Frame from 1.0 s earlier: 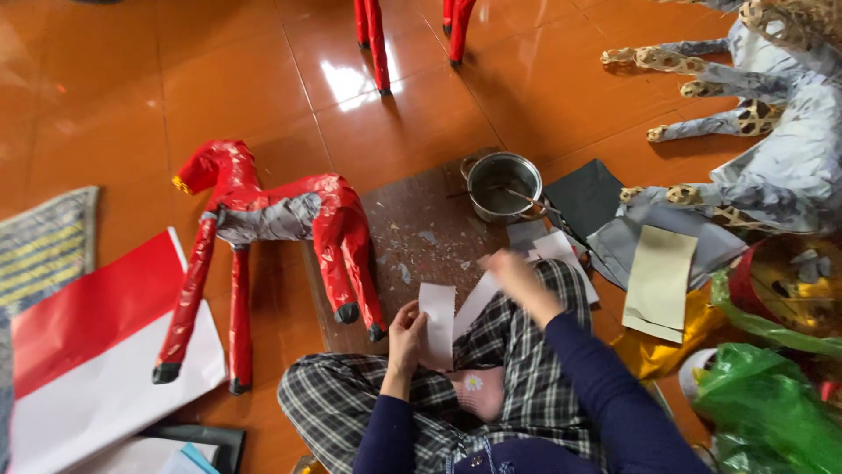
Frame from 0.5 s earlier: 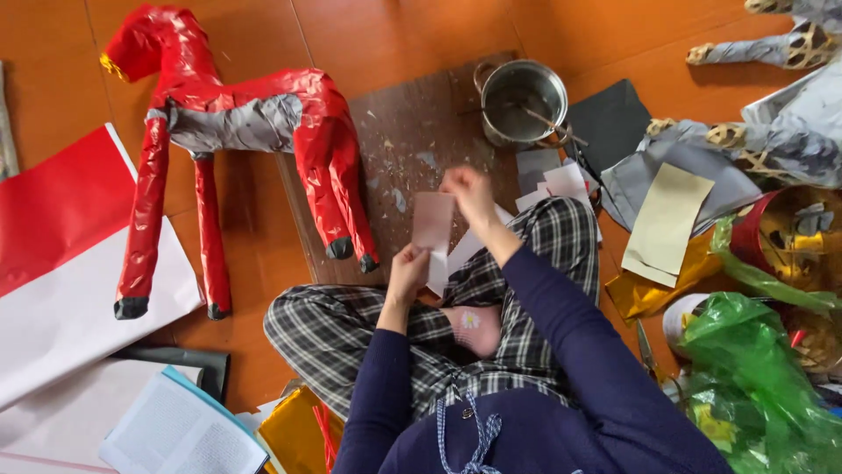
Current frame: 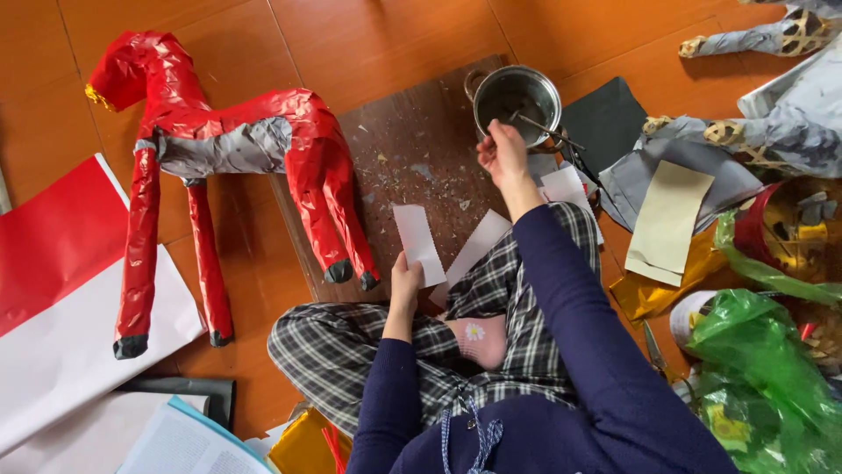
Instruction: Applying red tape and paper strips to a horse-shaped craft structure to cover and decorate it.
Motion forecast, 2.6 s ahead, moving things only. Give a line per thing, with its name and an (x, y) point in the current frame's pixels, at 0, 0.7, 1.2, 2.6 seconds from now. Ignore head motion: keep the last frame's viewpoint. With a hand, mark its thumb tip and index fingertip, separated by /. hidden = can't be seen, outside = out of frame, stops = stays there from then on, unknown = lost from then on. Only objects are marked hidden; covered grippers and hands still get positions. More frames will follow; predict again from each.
thin wooden glue brush: (504, 126) (493, 149) (487, 154) (440, 267)
left hand: (424, 265)/(417, 246) (420, 259)/(414, 243) (416, 253)/(410, 245) (413, 250)/(413, 254)
right hand: (491, 124)/(489, 127) (494, 170)/(496, 153) (492, 177)/(483, 174) (471, 287)/(457, 275)

